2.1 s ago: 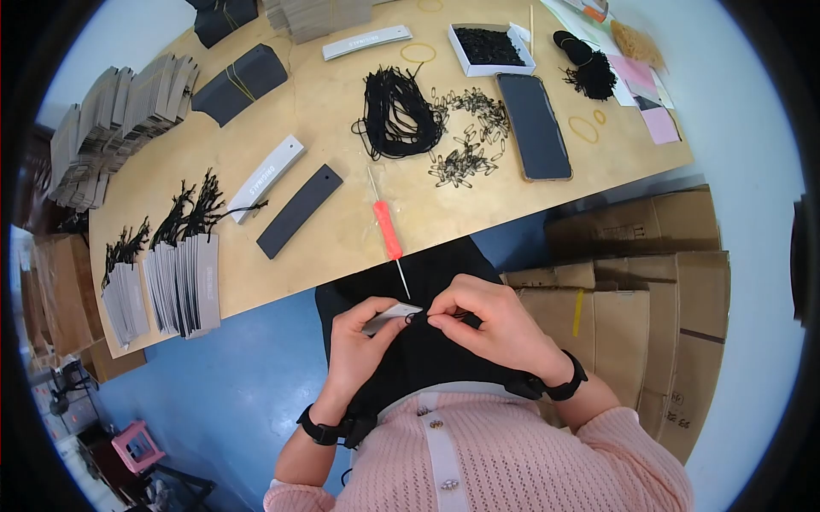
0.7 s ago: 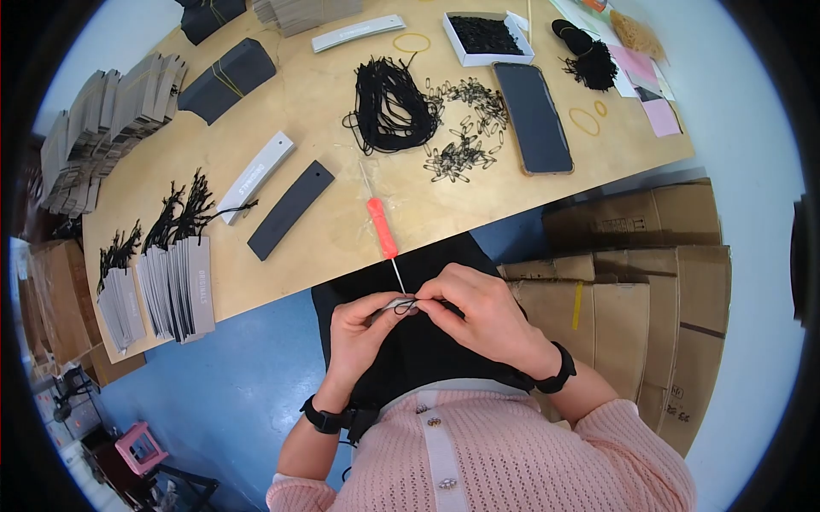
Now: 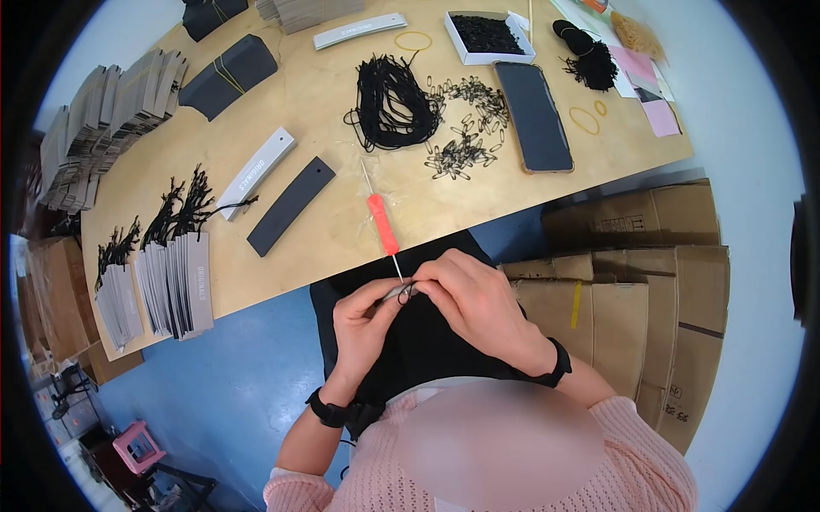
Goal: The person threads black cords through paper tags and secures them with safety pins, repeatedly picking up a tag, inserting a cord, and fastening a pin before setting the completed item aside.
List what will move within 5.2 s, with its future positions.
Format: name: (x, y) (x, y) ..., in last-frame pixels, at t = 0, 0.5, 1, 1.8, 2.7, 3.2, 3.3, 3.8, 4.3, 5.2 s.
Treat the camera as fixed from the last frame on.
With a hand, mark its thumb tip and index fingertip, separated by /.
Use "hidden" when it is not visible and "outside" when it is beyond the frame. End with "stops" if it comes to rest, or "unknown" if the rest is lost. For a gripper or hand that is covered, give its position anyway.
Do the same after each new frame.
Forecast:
light grey paper tag: (396, 293) (400, 294) (394, 278) (379, 337) (366, 347) (357, 345) (358, 357) (192, 255) (194, 266) (191, 274)
black cord: (406, 293) (423, 302) (413, 304) (393, 324) (382, 344) (389, 321) (403, 303) (214, 208) (217, 216) hidden
left hand: (403, 296)/(405, 283) (403, 299)/(409, 288) (398, 282)/(403, 270) (386, 341)/(386, 327) (375, 341)/(383, 329) (363, 342)/(373, 319) (363, 349)/(365, 317) (187, 257)/(177, 208) (193, 261)/(178, 228) (273, 219)/(282, 196)
right hand: (422, 287)/(428, 278) (433, 305)/(443, 301) (424, 313)/(433, 309) (418, 318)/(407, 285) (411, 348)/(429, 338) (406, 324)/(415, 315) (428, 288)/(437, 284) (389, 276)/(383, 239) (405, 294)/(398, 272) (413, 189)/(409, 173)

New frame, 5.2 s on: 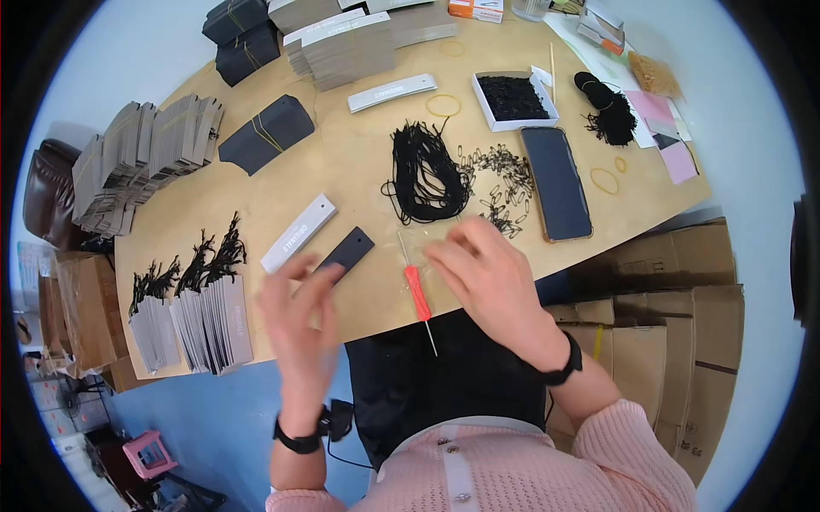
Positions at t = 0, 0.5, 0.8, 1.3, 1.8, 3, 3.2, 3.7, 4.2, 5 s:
black cord: hidden (421, 247) (406, 296) (396, 328) (394, 386) (408, 369) (409, 375) (419, 370) (421, 338) (422, 348)
small black safety pin: hidden hidden hidden hidden hidden hidden hidden hidden (483, 257) (427, 343)
left hand: (320, 289)/(329, 270) (403, 289)/(424, 272) (391, 264)/(419, 258) (361, 249)/(380, 243) (328, 330)/(343, 312) (387, 361)/(407, 350) (389, 363)/(404, 356) (410, 367)/(413, 364) (405, 334)/(409, 330) (415, 347)/(420, 342)
right hand: (445, 267)/(442, 254) (428, 279)/(425, 263) (432, 358)/(419, 343) (447, 415)/(431, 399) (492, 429)/(485, 420) (420, 378)/(426, 373) (422, 380)/(428, 374) (455, 335)/(462, 326) (488, 267)/(496, 265) (437, 347)/(439, 334)

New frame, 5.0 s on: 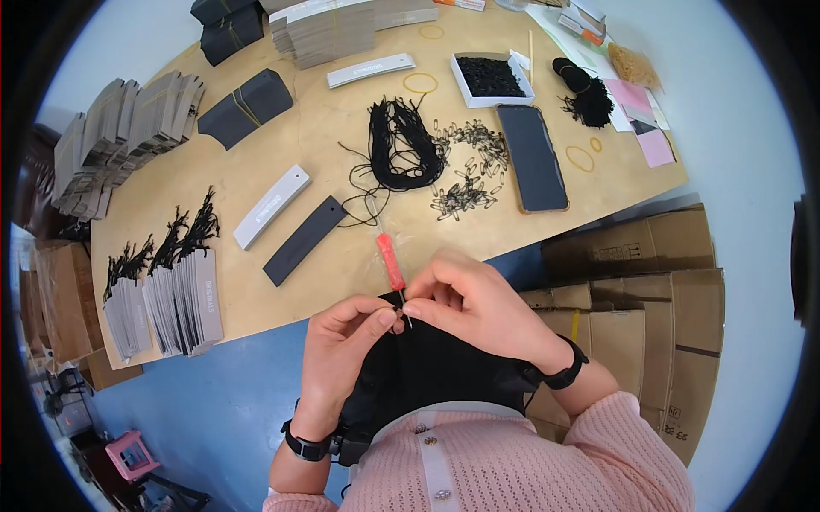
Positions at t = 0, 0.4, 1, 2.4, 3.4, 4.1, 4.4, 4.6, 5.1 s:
black cord: (397, 315) (397, 321) (388, 326) (389, 313) (396, 326) (388, 332) (385, 321) stops
small black safety pin: (402, 308) (400, 320) (392, 320) (402, 312) (397, 323) (386, 327) (386, 320) stops
left hand: (389, 315)/(394, 310) (388, 321)/(395, 315) (374, 338)/(382, 328) (376, 320)/(374, 308) (388, 332)/(390, 319) (386, 337)/(390, 332) (379, 326)/(374, 320) (378, 324)/(377, 320) (378, 325)/(382, 319)
right hand: (413, 313)/(414, 299) (415, 321)/(412, 310) (412, 318)/(424, 309) (414, 313)/(426, 305) (412, 330)/(421, 320) (411, 341)/(402, 326) (407, 317)/(403, 308) (405, 327)/(402, 316) (401, 325)/(405, 316)

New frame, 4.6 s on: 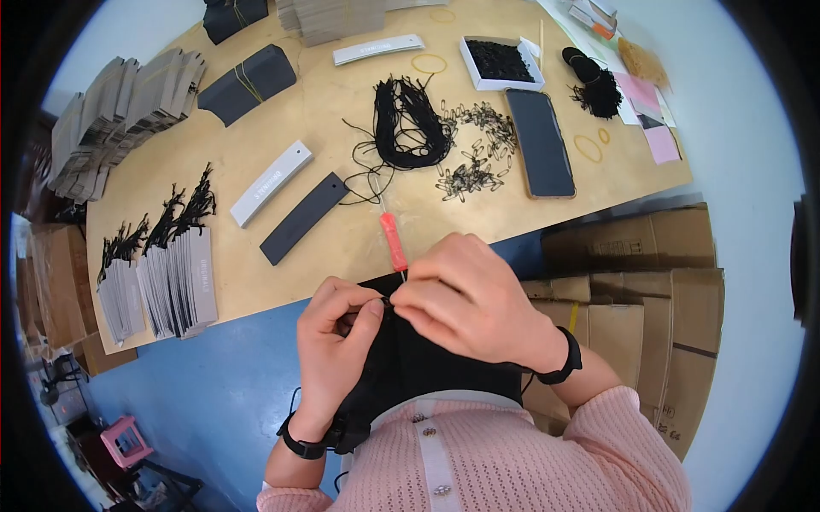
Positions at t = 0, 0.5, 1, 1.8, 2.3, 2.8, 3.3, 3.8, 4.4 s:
black cord: (387, 303) (385, 301) (392, 299) (440, 302) (383, 325) (358, 201) (433, 242) (452, 278) (462, 294)
light grey paper tag: (272, 183) (272, 183) (272, 183) (272, 183) (272, 183) (272, 183) (275, 168) (301, 208) (297, 198)
black paper tag: (302, 218) (302, 218) (302, 218) (302, 218) (302, 218) (305, 212) (301, 219) (320, 202) (321, 200)
small black safety pin: (389, 303) (387, 299) (401, 289) hidden hidden hidden hidden hidden hidden
left hand: (379, 306)/(378, 301) (379, 307)/(383, 301) (375, 313)/(385, 295) (373, 331)/(373, 320) (365, 329)/(358, 302) (314, 228)/(301, 195) (286, 170)/(276, 149) (316, 211)/(305, 190) (306, 206)/(296, 184)
right hand: (408, 309)/(406, 297) (403, 307)/(409, 298) (418, 293)/(425, 282) (503, 272)/(510, 265) (398, 332)/(382, 313) (379, 212)/(381, 211) (451, 246)/(452, 239) (463, 284)/(463, 275) (475, 301)/(475, 296)

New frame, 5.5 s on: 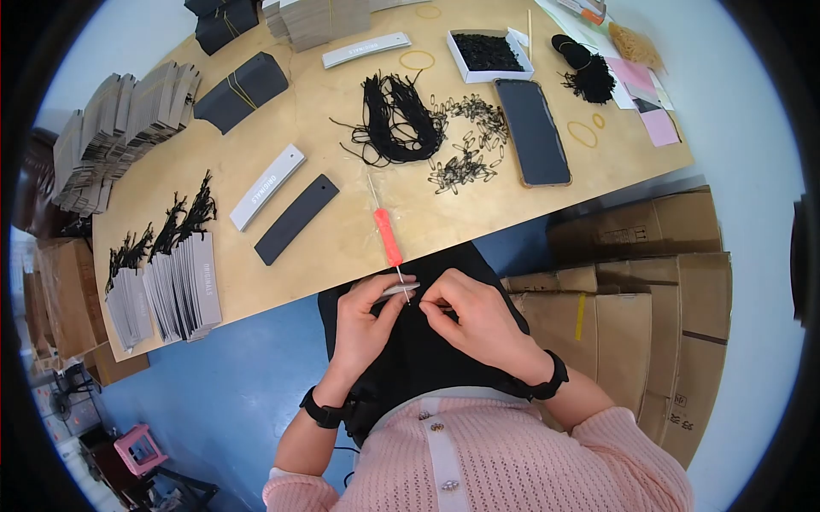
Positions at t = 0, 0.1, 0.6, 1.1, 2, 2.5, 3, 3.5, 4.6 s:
black cord: (416, 303) (418, 304) (407, 324) (395, 328) (382, 342) (403, 298) (187, 196) (221, 188) (221, 188)
light grey paper tag: (397, 289) (398, 294) (384, 339) (373, 343) (361, 331) (358, 348) (186, 244) (206, 276) (206, 276)
black cord: hidden hidden hidden hidden hidden hidden hidden (379, 157) (423, 259)
left hand: (406, 294)/(409, 281) (402, 298)/(406, 287) (394, 341)/(399, 326) (381, 347)/(386, 332) (368, 334)/(373, 316) (359, 347)/(356, 313) (185, 250)/(173, 209) (215, 263)/(194, 225) (350, 248)/(371, 248)
right hand: (426, 311)/(436, 303) (427, 310)/(438, 305) (421, 330)/(425, 316) (409, 314)/(403, 316) (390, 347)/(398, 331) (440, 268)/(444, 258) (416, 280)/(411, 252) (402, 169)/(397, 159) (479, 277)/(488, 273)

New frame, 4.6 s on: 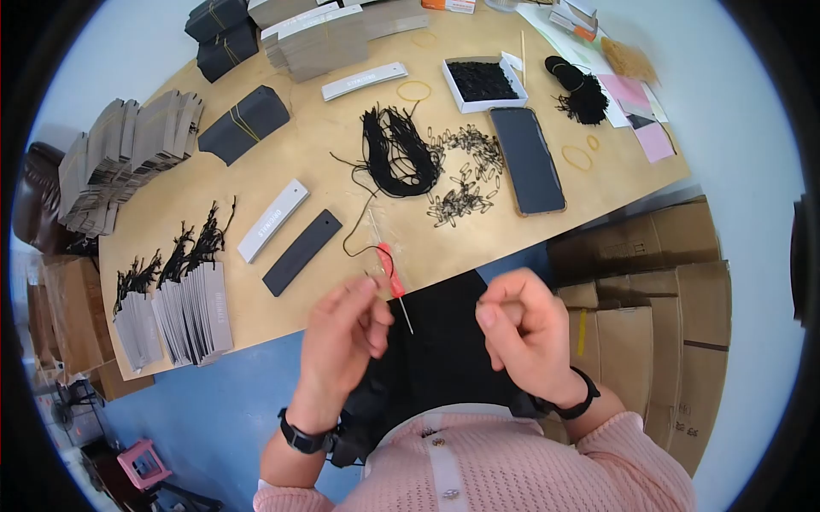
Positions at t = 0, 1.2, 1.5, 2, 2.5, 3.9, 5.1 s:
black cord: (423, 294) (395, 316) (399, 323) (404, 333) (376, 320) (396, 308) (332, 368)
small black safety pin: hidden hidden hidden hidden (448, 221) (400, 314) hidden
left hand: (354, 284)/(374, 283) (374, 313)/(393, 308) (385, 322)/(397, 314) (399, 337)/(402, 332) (372, 324)/(377, 317) (391, 314)/(395, 308) (324, 369)/(329, 367)
right hand: (475, 311)/(483, 307) (411, 359)/(419, 349) (417, 329)/(415, 311) (418, 334)/(415, 324) (457, 227)/(464, 224) (412, 319)/(418, 309) (375, 269)/(372, 243)

